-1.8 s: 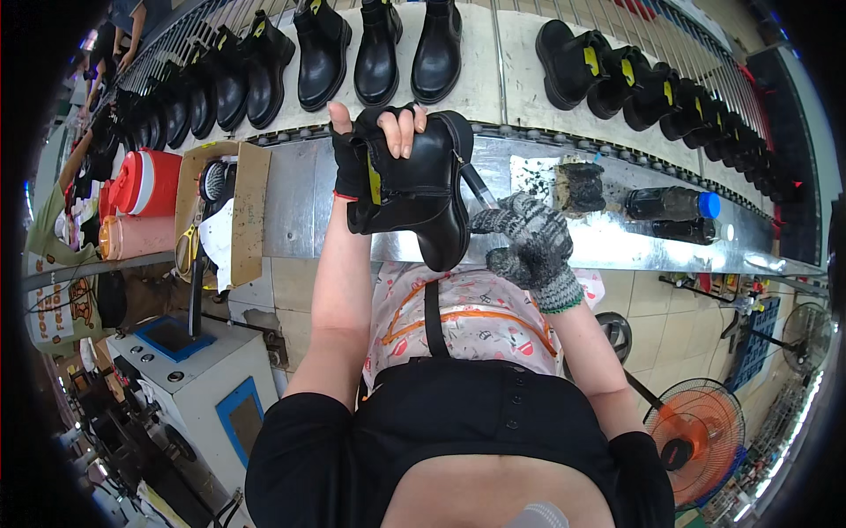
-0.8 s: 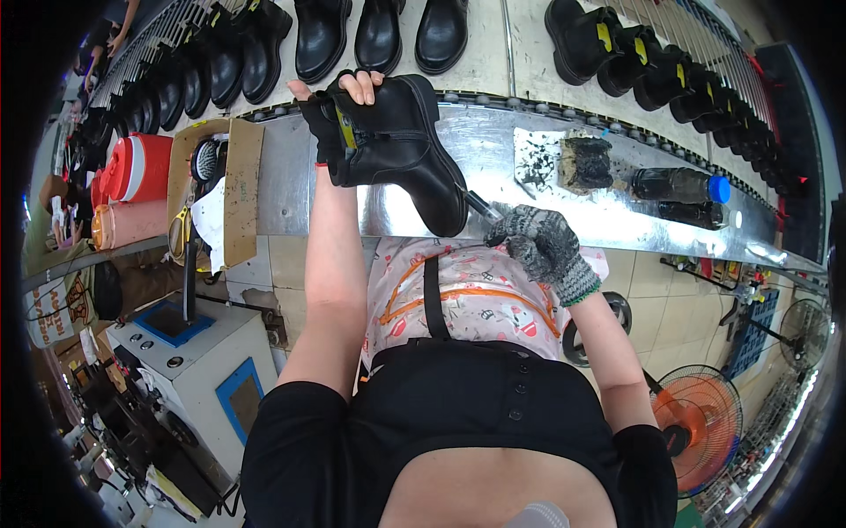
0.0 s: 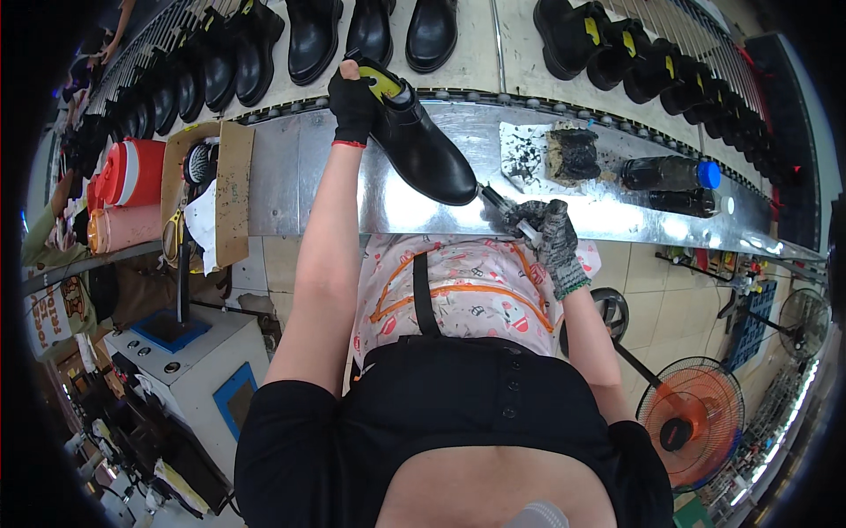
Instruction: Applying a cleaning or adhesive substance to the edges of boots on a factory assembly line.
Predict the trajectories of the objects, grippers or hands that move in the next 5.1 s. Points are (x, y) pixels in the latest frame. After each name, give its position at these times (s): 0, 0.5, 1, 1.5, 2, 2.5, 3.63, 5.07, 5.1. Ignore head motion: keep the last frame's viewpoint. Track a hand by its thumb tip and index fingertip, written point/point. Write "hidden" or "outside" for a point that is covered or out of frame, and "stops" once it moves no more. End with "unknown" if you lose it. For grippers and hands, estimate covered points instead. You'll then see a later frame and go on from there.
black ankle boot: (416, 143) (414, 147) (418, 170) (448, 197) (466, 202) (478, 195) (518, 60) (538, 31) (538, 31)
black ankle boot: (431, 30) (431, 30) (431, 30) (431, 30) (431, 30) (431, 30) (431, 30) (420, 123) (423, 123)
thin applicator brush: (504, 207) (521, 208) (529, 204) (525, 205) (526, 225) (550, 258) (568, 205) (581, 212) (582, 216)
left hand: (343, 60)/(366, 69) (343, 74)/(347, 80) (368, 137)/(331, 135) (429, 239)/(401, 197) (458, 254)/(441, 210) (474, 237)/(468, 208) (498, 64)/(492, 45) (436, 154)/(399, 127) (438, 158)/(401, 128)
right hand: (551, 197)/(511, 212) (564, 201)/(528, 216) (555, 204)/(533, 212) (545, 214)/(527, 217) (549, 249)/(531, 246) (575, 293)/(553, 288) (555, 216)/(562, 201) (569, 217)/(573, 206) (569, 221)/(575, 209)

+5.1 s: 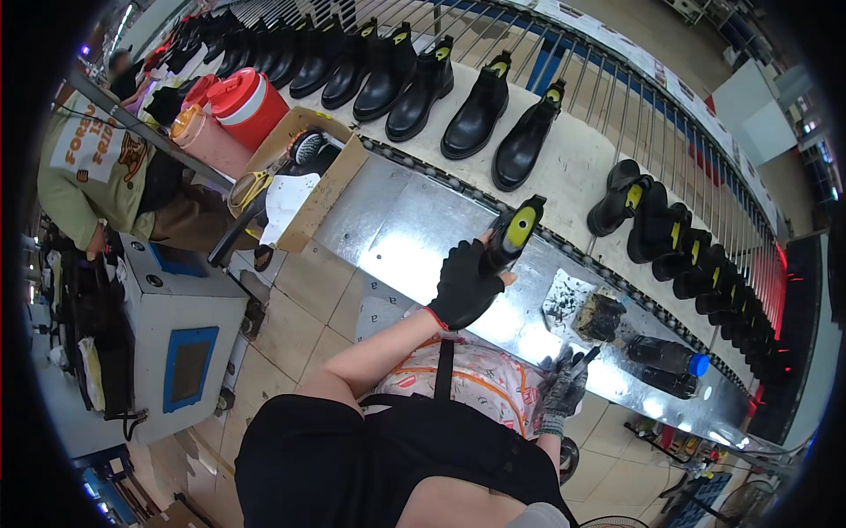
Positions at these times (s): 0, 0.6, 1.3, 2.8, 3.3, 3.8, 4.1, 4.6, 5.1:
black ankle boot: (510, 240) (494, 266) (540, 298) (487, 238) (479, 228) (485, 237) (496, 245) (507, 278) (505, 292)
thin applicator brush: (583, 363) (581, 361) (602, 338) (526, 298) (519, 311) (528, 327) (547, 327) (553, 322) (540, 318)
left hand: (503, 270)/(488, 233) (509, 168)/(517, 221) (488, 255)/(508, 296) (415, 141)/(466, 196) (421, 118)/(466, 161) (475, 164)/(463, 144) (486, 201)/(462, 162) (492, 288)/(454, 238) (468, 310)/(449, 270)
right hand: (571, 363)/(580, 356) (563, 377)/(594, 363) (577, 384)/(590, 359) (525, 340)/(522, 326) (532, 330)/(515, 327) (559, 331)/(535, 331) (568, 332)/(549, 330) (554, 332)/(551, 324) (546, 337)/(532, 330)

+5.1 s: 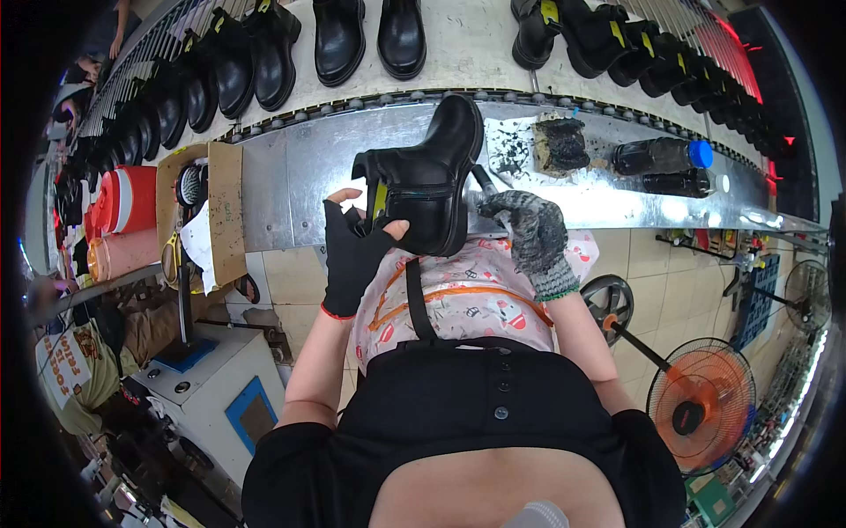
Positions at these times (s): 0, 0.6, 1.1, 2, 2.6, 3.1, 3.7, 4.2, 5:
black ankle boot: (430, 182) (437, 185) (442, 174) (472, 38) (500, 12) stops
black ankle boot: (400, 36) (400, 36) (400, 36) (400, 36) outside (404, 44) (402, 161) (406, 145) (415, 161)
thin applicator brush: (490, 187) (501, 223) (530, 243) (564, 195) (553, 206) (554, 200) (568, 201) (569, 187) (508, 153)
left hand: (404, 224)/(364, 195) (431, 249)/(409, 209) (446, 228)/(445, 207) (466, 50)/(465, 40) (430, 19)/(381, 10) (409, 84)/(374, 51) (362, 101)/(381, 89) (329, 60)/(370, 112) (343, 86)/(391, 150)
right hand: (508, 204)/(490, 204) (524, 229)/(515, 229) (546, 307)/(533, 280) (544, 206)/(565, 184) (528, 215)/(550, 194) (528, 208)/(549, 194) (545, 213)/(580, 187) (555, 222)/(563, 204) (507, 250)/(508, 186)

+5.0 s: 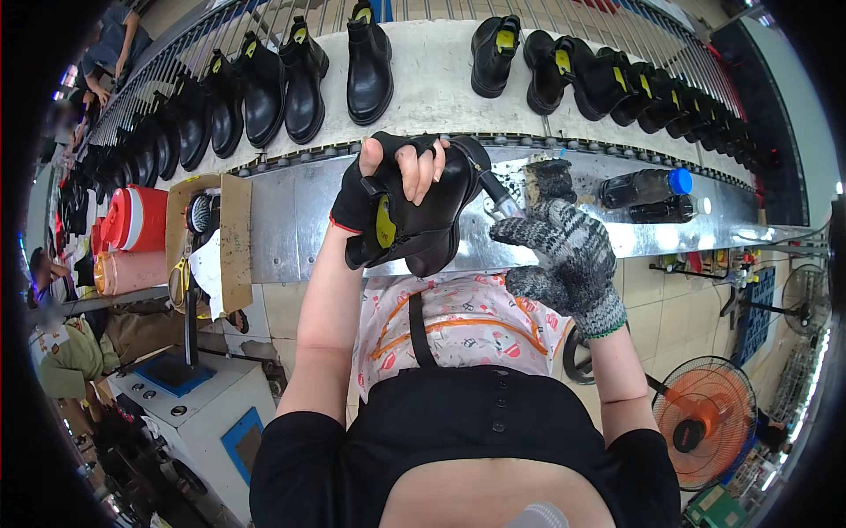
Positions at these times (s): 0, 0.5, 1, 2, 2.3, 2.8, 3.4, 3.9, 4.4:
black ankle boot: (423, 209) (405, 198) (371, 184) (384, 181) (398, 180) (401, 179) (413, 207) (440, 230) (459, 232)
thin applicator brush: (502, 198) (482, 194) (439, 196) (467, 235) (482, 235) (508, 233) (517, 228) (511, 234) (509, 255)
left hand: (359, 137)/(399, 195) (337, 124)/(382, 181) (287, 119)/(332, 153) (282, 111)/(329, 125) (340, 105)/(354, 106) (348, 104)/(339, 102) (378, 191)/(329, 183) (420, 265)/(383, 228) (445, 276)/(434, 242)
right hand: (502, 285)/(503, 228) (485, 265)/(481, 225) (451, 240)/(436, 223) (488, 255)/(480, 255) (511, 227)/(491, 236) (549, 215)/(513, 231) (524, 233)/(520, 227) (521, 242)/(511, 241) (525, 273)/(517, 266)

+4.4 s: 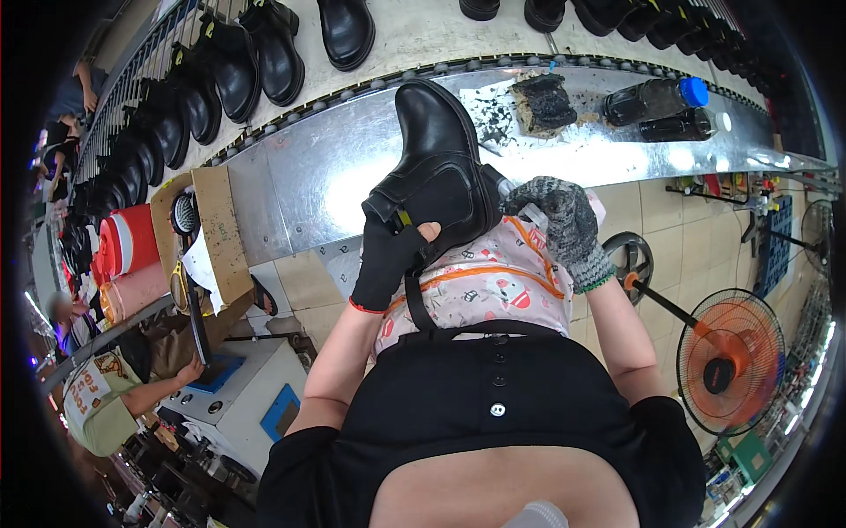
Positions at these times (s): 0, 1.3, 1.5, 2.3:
black ankle boot: (440, 174) (436, 144) (424, 131) outside
thin applicator brush: (508, 190) (535, 209) (562, 185) (539, 159)
left hand: (435, 225)/(420, 187) (400, 168)/(418, 160) (379, 150)/(406, 148) outside
right hand: (528, 209)/(518, 201) (549, 286)/(538, 254) (570, 221)/(563, 200) (511, 173)/(531, 166)

